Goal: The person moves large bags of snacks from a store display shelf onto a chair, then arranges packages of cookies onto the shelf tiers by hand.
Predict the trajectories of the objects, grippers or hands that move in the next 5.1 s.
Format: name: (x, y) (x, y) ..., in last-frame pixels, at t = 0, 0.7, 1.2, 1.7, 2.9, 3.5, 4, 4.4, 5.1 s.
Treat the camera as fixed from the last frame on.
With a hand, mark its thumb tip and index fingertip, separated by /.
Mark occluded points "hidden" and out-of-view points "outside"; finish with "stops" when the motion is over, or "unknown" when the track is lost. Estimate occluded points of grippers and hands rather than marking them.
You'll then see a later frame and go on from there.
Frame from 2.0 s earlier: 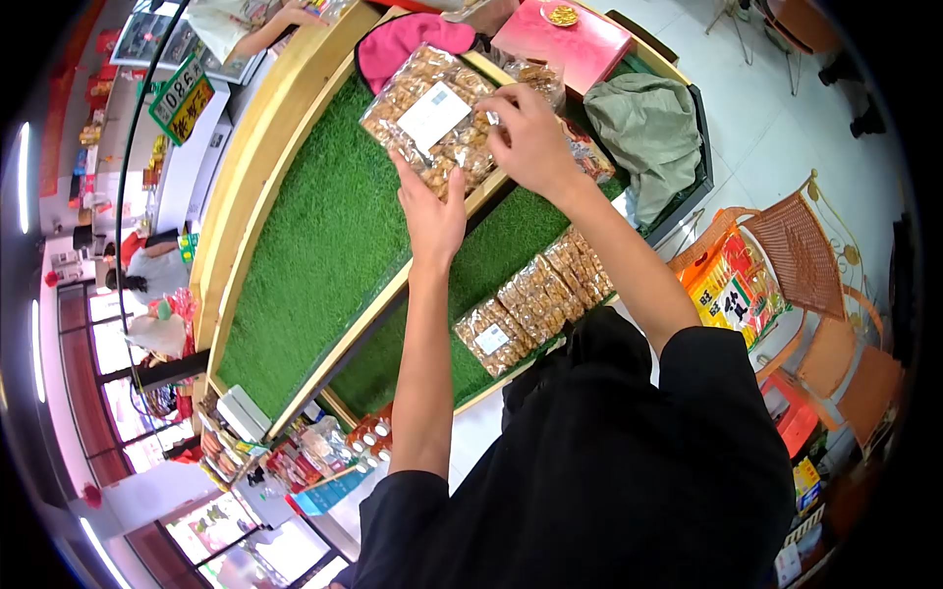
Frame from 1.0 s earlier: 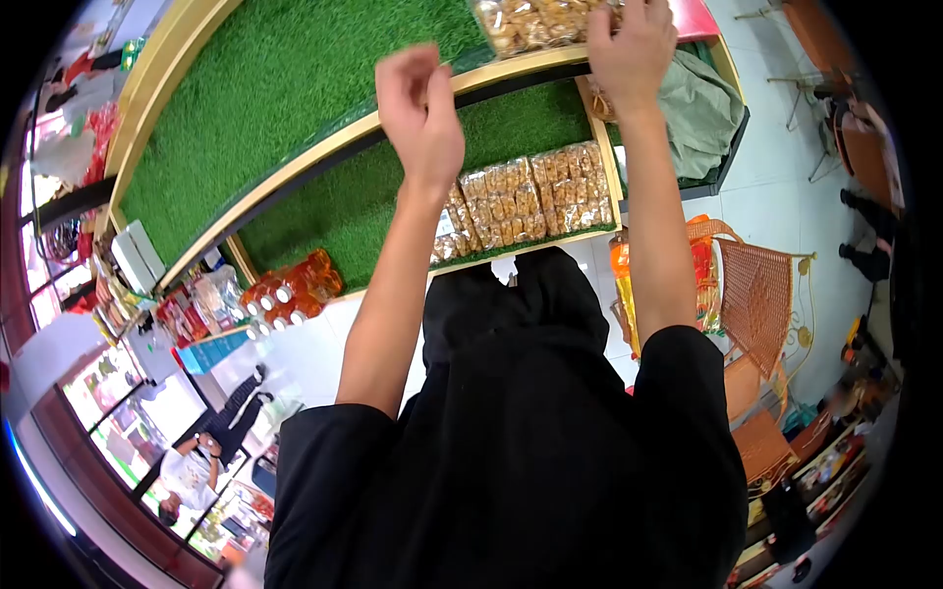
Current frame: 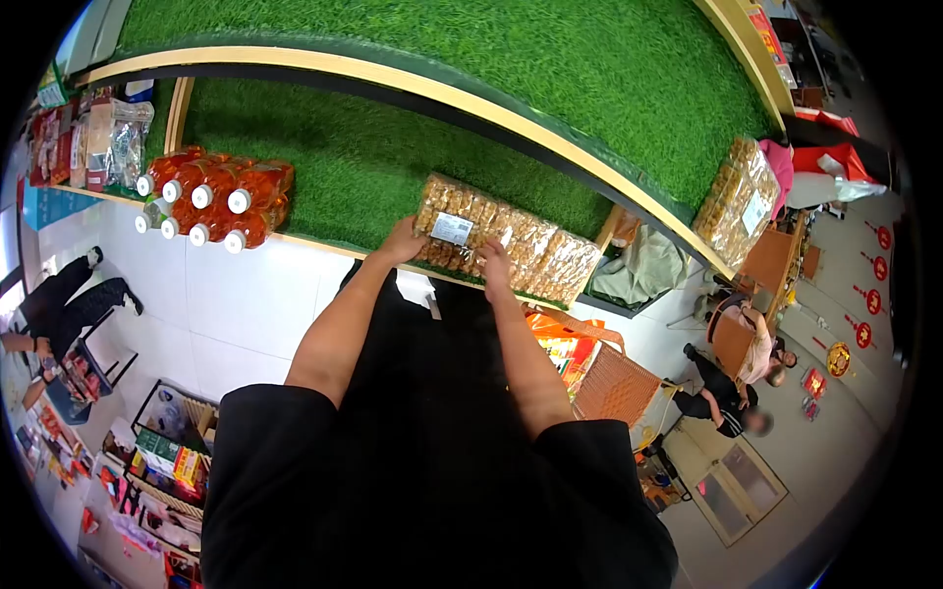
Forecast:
clear cookie package with white label: (455, 225) (377, 205) (355, 201) (440, 251) (723, 174) (713, 164) (699, 166) stops
clear cookie package: (520, 247) (520, 247) (520, 247) (520, 247) (520, 247) (520, 247) (520, 247) (520, 247) (472, 234)
left hand: (425, 236)/(414, 213) (335, 222)/(327, 207) (335, 210)/(327, 195) (368, 278)/(384, 242) (674, 226)/(712, 178) (679, 217)/(711, 179) (635, 242)/(659, 223) (485, 255)/(481, 236) (448, 244)/(434, 229)
right hand: (484, 248)/(491, 238) (396, 225)/(420, 201) (377, 239)/(396, 217) (494, 280)/(496, 257) (734, 251)/(756, 243) (723, 245)/(734, 241) (645, 285)/(655, 279) (539, 279)/(544, 267) (500, 259)/(506, 234)

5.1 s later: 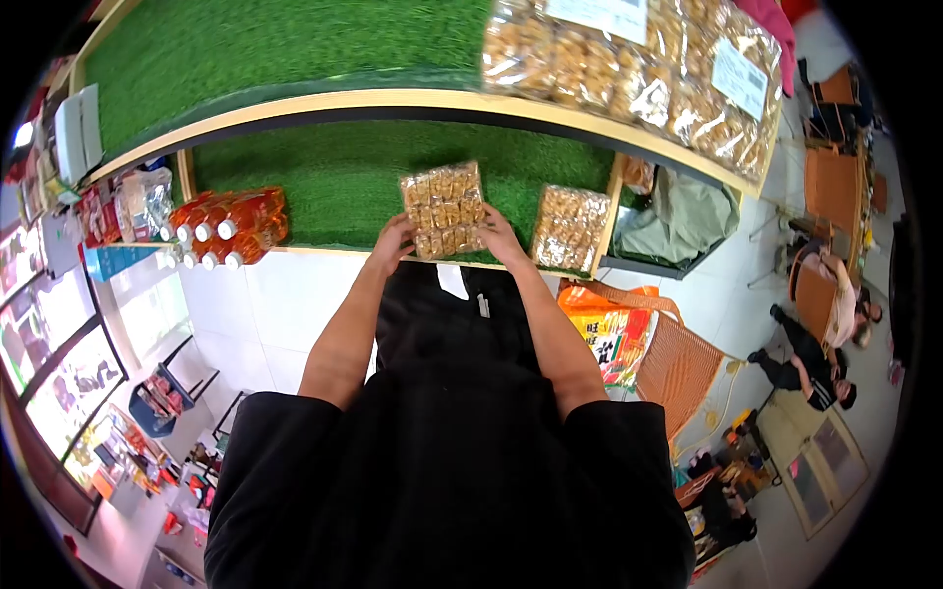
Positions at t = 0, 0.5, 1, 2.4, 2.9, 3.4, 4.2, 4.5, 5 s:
clear cookie package: (443, 211) (345, 244) (228, 105) outside stops
clear cookie package: (570, 228) (570, 228) (570, 228) (570, 228) (570, 228) (494, 206) (333, 227) (245, 244) (252, 12)
left hand: (414, 226)/(408, 215) (289, 278)/(308, 249) (178, 265)/(150, 117) (280, 86)/(275, 72) (451, 252)/(452, 235) (462, 225)/(448, 208) (290, 272)/(286, 262) (185, 326)/(173, 303) (156, 129)/(140, 105)
right hand: (476, 231)/(483, 204) (393, 224)/(382, 218) (277, 115)/(269, 111) (578, 249)/(586, 238) (587, 265)/(605, 256) (525, 249)/(533, 230) (355, 240)/(362, 204) (244, 262)/(235, 212) (264, 30)/outside

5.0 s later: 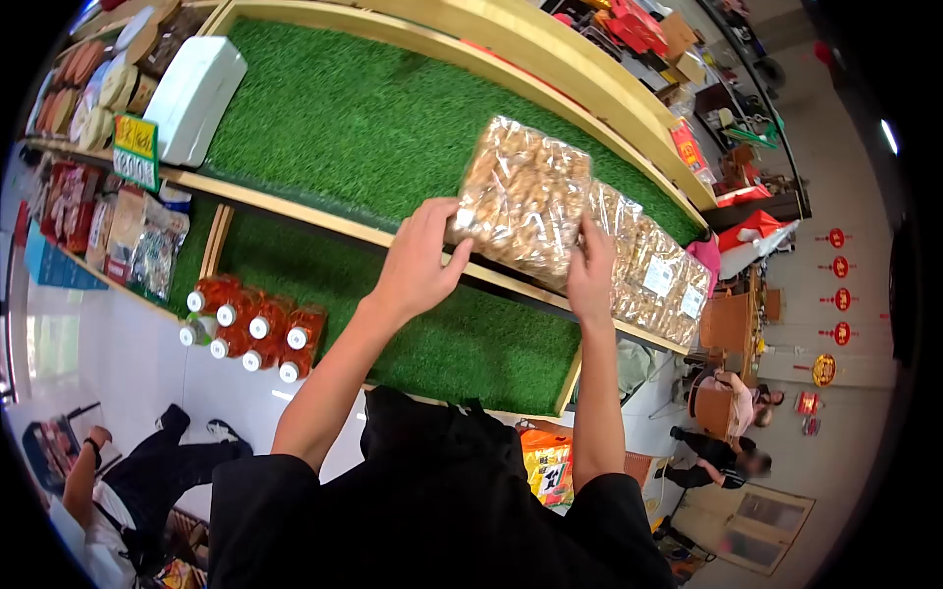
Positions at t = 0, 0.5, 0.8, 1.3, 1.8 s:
clear cookie package: (520, 199) (508, 200) (511, 200) (524, 217) (520, 217)
left hand: (468, 249)/(456, 210) (458, 257)/(448, 218) (458, 261)/(446, 218) (462, 269)/(439, 228) (452, 283)/(437, 233)
right hand: (577, 251)/(588, 215) (557, 259)/(564, 228) (561, 260)/(570, 238) (563, 269)/(576, 256) (563, 271)/(569, 262)

